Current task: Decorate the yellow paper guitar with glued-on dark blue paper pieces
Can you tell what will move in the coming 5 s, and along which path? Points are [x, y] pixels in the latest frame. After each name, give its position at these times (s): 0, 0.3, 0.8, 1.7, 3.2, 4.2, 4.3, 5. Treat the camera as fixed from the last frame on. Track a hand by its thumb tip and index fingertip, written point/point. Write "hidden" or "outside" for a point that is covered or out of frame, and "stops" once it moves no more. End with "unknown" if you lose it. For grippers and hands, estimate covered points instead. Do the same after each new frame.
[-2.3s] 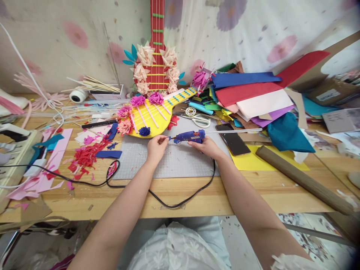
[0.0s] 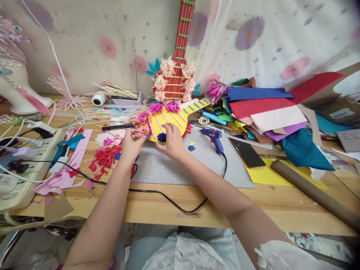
left hand: [147, 136]/[140, 132] [147, 138]/[140, 133] [156, 140]/[154, 132] [159, 133]/[155, 132] [187, 152]/[191, 143] [189, 144]/[188, 146] stops
right hand: [158, 142]/[162, 126] [159, 137]/[161, 123] [163, 135]/[167, 124] [162, 136]/[167, 125] [194, 148]/[193, 145] [190, 148]/[193, 145] [191, 147]/[194, 143] [191, 143]/[197, 142]

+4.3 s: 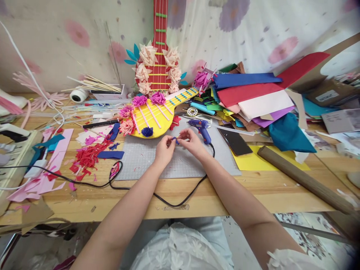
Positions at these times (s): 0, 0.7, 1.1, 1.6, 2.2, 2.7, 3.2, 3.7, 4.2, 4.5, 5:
blue hot glue gun: [201, 126] [201, 126] [201, 126] [202, 124] [191, 136] [190, 135] [190, 135] [200, 128] [203, 125] stops
dark blue paper petal: [175, 140] [176, 140] [172, 139] [171, 138] [169, 139] [168, 138] [169, 139] [170, 139] [148, 126] [136, 135] [130, 138]
left hand: [175, 139]/[175, 141] [176, 139]/[174, 138] [172, 139]/[171, 139] [172, 140]/[169, 139] [170, 140]/[168, 139] [170, 140]/[168, 139] [170, 141]/[168, 139] [171, 141]/[169, 140] [148, 124]/[144, 124] [139, 135]/[135, 134] [135, 139]/[126, 135]
right hand: [176, 140]/[180, 135] [177, 136]/[183, 135] [199, 140]/[206, 142] [196, 129]/[198, 131] [187, 142]/[190, 142] [187, 142]/[190, 142] [187, 142]/[190, 142] [194, 132]/[194, 138] [197, 129]/[204, 129] [201, 138]/[213, 134] [146, 139]/[146, 123]

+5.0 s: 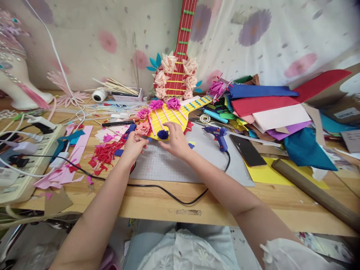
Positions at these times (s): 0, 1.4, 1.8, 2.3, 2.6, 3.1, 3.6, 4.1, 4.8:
left hand: [151, 140]/[143, 135] [158, 140]/[152, 133] [157, 142]/[150, 135] [160, 139]/[153, 134] [158, 133]/[152, 132] [156, 132]/[151, 131] [152, 127]/[146, 124] [188, 149]/[188, 140] [185, 151]/[187, 141]
right hand: [161, 141]/[162, 125] [162, 134]/[165, 120] [162, 134]/[164, 120] [162, 134]/[165, 120] [162, 132]/[165, 120] [179, 132]/[180, 123] [198, 140]/[197, 138] [194, 147]/[191, 145] [191, 148]/[190, 143]

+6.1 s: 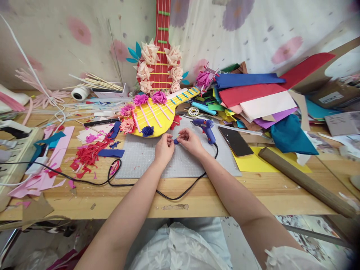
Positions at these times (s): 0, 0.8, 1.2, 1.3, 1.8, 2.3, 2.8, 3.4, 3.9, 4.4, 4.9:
blue hot glue gun: [205, 126] [205, 126] [204, 125] [204, 124] [196, 133] [195, 135] [195, 135] [204, 126] stops
dark blue paper petal: [175, 141] [173, 138] [173, 137] [173, 137] [173, 137] [172, 137] [173, 137] [174, 137] [175, 133] [172, 131] [167, 135]
left hand: [172, 143]/[173, 137] [172, 138]/[172, 138] [172, 138]/[172, 137] [172, 138]/[172, 137] [172, 138]/[172, 137] [173, 138]/[171, 137] [174, 139]/[172, 138] [174, 138]/[173, 138] [175, 135]/[172, 134] [173, 133]/[173, 133] [145, 139]/[146, 122]
right hand: [177, 139]/[179, 135] [197, 139]/[200, 139] [198, 130]/[204, 131] [198, 128]/[203, 131] [192, 139]/[196, 143] [191, 140]/[194, 142] [191, 140]/[194, 142] [198, 130]/[199, 134] [200, 137]/[210, 137] [172, 131]/[174, 133] [167, 135]/[173, 131]

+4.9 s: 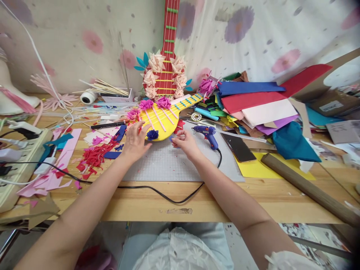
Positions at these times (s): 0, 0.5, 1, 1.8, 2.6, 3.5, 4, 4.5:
dark blue paper petal: [172, 139] [161, 141] hidden hidden hidden hidden hidden hidden
small dark blue paper scrap: hidden hidden hidden hidden hidden [179, 147] [179, 147] [120, 139]
left hand: [150, 142]/[151, 126] [150, 139]/[153, 122] [152, 136]/[152, 118] [149, 139]/[150, 119] [149, 139]/[156, 121] [160, 135]/[164, 126] [178, 148]/[178, 148] [133, 135]/[134, 132]
right hand: [171, 138]/[178, 135] [160, 143]/[168, 136] [155, 142]/[164, 135] [155, 139]/[163, 133] [161, 140]/[161, 131] [187, 139]/[185, 139] [183, 144]/[182, 144] [184, 142]/[182, 141]

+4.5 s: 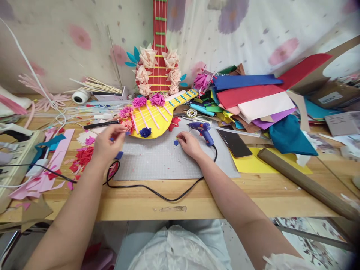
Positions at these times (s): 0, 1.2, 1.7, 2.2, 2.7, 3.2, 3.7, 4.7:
blue hot glue gun: [201, 127] [201, 127] [201, 127] [201, 127] [201, 127] [201, 127] [201, 127] [195, 136]
small dark blue paper scrap: [112, 139] [128, 146] stops
left hand: [125, 134]/[127, 131] [175, 143]/[174, 137] [173, 142]/[175, 139] [172, 143]/[173, 135] [173, 146]/[176, 134] [175, 138]/[170, 136] stops
right hand: [180, 140]/[177, 138] [178, 139]/[180, 137] [178, 139]/[181, 135] [178, 138]/[181, 136] [181, 137]/[183, 135] [176, 136]/[175, 134] [205, 140]/[210, 143] [192, 142]/[196, 145]

